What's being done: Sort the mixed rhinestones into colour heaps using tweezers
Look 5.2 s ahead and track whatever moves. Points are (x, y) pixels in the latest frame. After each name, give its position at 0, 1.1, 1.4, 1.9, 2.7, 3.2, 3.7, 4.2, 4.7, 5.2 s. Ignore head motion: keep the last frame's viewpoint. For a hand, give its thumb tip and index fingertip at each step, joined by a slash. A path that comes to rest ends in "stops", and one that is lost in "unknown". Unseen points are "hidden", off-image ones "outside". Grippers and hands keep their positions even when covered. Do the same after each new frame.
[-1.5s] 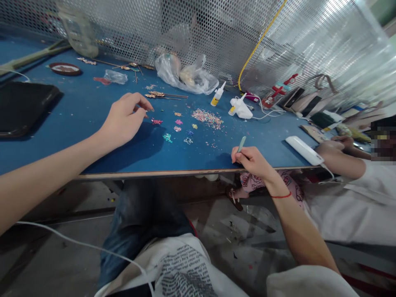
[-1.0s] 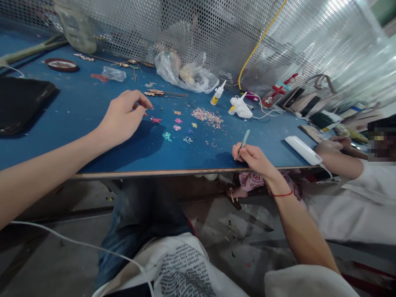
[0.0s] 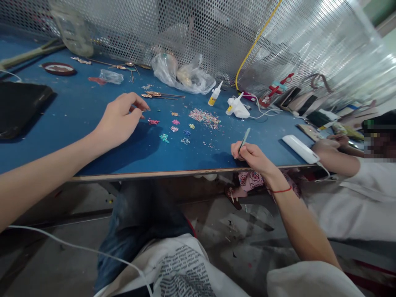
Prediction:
mint green tweezers: (244, 141) (253, 164) (251, 159) (239, 152) (246, 152) (239, 154) (243, 155) (244, 157) (243, 158) (244, 153)
right hand: (241, 148)/(236, 160) (241, 164)/(237, 165) (240, 161)/(238, 166) (229, 156)/(230, 163) (234, 156)/(235, 161) (229, 159)/(228, 163) (233, 158)/(232, 164) (235, 161)/(232, 165) (234, 161)/(232, 165) (234, 156)/(233, 163)

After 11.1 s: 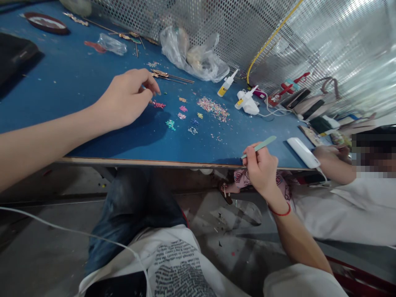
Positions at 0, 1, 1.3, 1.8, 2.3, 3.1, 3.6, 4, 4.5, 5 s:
mint green tweezers: (259, 147) (261, 148) (262, 147) (263, 147) (270, 152) (291, 154) (246, 137) (208, 110) (198, 97) (159, 107)
left hand: (143, 93)/(156, 93) (143, 93)/(156, 94) (143, 92)/(156, 94) (143, 93)/(156, 95) (144, 93)/(157, 94) (146, 93)/(157, 95) (144, 93)/(157, 96) (139, 91)/(152, 83) (94, 85)/(98, 74) (120, 125)/(131, 112)
right hand: (248, 147)/(244, 154) (251, 146)/(246, 154) (252, 146)/(247, 154) (253, 145)/(248, 154) (258, 152)/(254, 162) (290, 153)/(272, 156) (242, 138)/(220, 141) (194, 113)/(196, 121) (185, 103)/(179, 102) (149, 110)/(144, 110)

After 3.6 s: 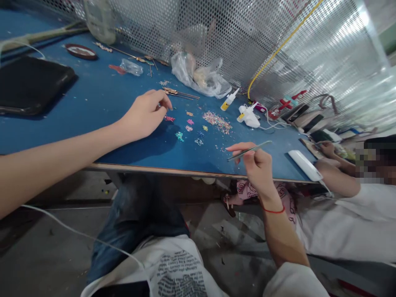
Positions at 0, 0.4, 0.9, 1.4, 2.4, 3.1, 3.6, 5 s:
mint green tweezers: (249, 150) (215, 125) (206, 114) (172, 121) (169, 126) (166, 120) (171, 121) (165, 107)
left hand: (159, 109)/(170, 111) (155, 107)/(167, 101) (121, 103)/(124, 94) (138, 136)/(146, 124) (135, 140)/(149, 129) (133, 144)/(146, 112) (132, 150)/(143, 120) (134, 144)/(143, 127)
right hand: (246, 151)/(225, 152) (203, 127)/(204, 134) (195, 118)/(190, 118) (163, 124)/(158, 124) (160, 124)/(157, 128) (158, 121)/(150, 124) (158, 128)/(152, 127) (152, 109)/(156, 122)

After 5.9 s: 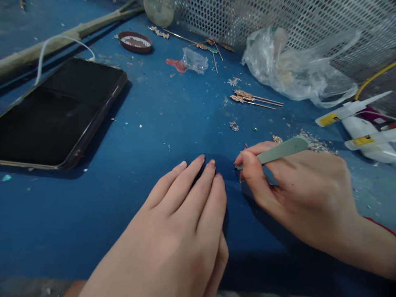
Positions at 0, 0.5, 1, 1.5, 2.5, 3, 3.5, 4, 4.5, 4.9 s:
mint green tweezers: (271, 154) (280, 146) (286, 157) (275, 155) (278, 155) (270, 157) (284, 135) (279, 153) (281, 135) (280, 158)
left hand: (220, 219)/(229, 180) (218, 222)/(229, 182) (211, 224)/(230, 183) (208, 219)/(226, 181) (206, 219)/(229, 184) (204, 220)/(231, 182) (202, 222)/(230, 184) (203, 217)/(225, 185) stops
right hand: (242, 153)/(248, 179) (249, 150)/(244, 169) (252, 166)/(247, 167) (240, 164)/(247, 177) (242, 169)/(238, 175) (239, 166)/(235, 176) (240, 159)/(246, 167) (238, 167)/(237, 175) (243, 156)/(243, 169) (240, 167)/(241, 178)

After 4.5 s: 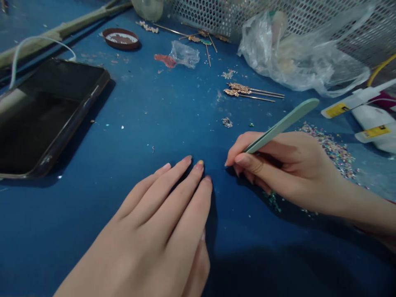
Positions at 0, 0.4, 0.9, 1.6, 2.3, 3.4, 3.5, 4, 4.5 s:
mint green tweezers: (272, 132) (272, 158) (269, 128) (270, 152) (267, 139) (269, 135) (265, 140) (272, 139) (257, 161)
left hand: (185, 228)/(214, 187) (189, 227)/(213, 188) (184, 229)/(221, 187) (186, 230)/(217, 188) (196, 232)/(222, 189) (192, 229)/(223, 186) (190, 230)/(228, 186) (190, 228)/(228, 183) (190, 230)/(231, 188)
right hand: (231, 156)/(232, 170) (228, 168)/(230, 181) (228, 155)/(234, 170) (227, 167)/(229, 180) (229, 163)/(230, 174) (226, 166)/(229, 171) (225, 170)/(227, 175) (227, 165)/(228, 175) (225, 174)/(215, 185)

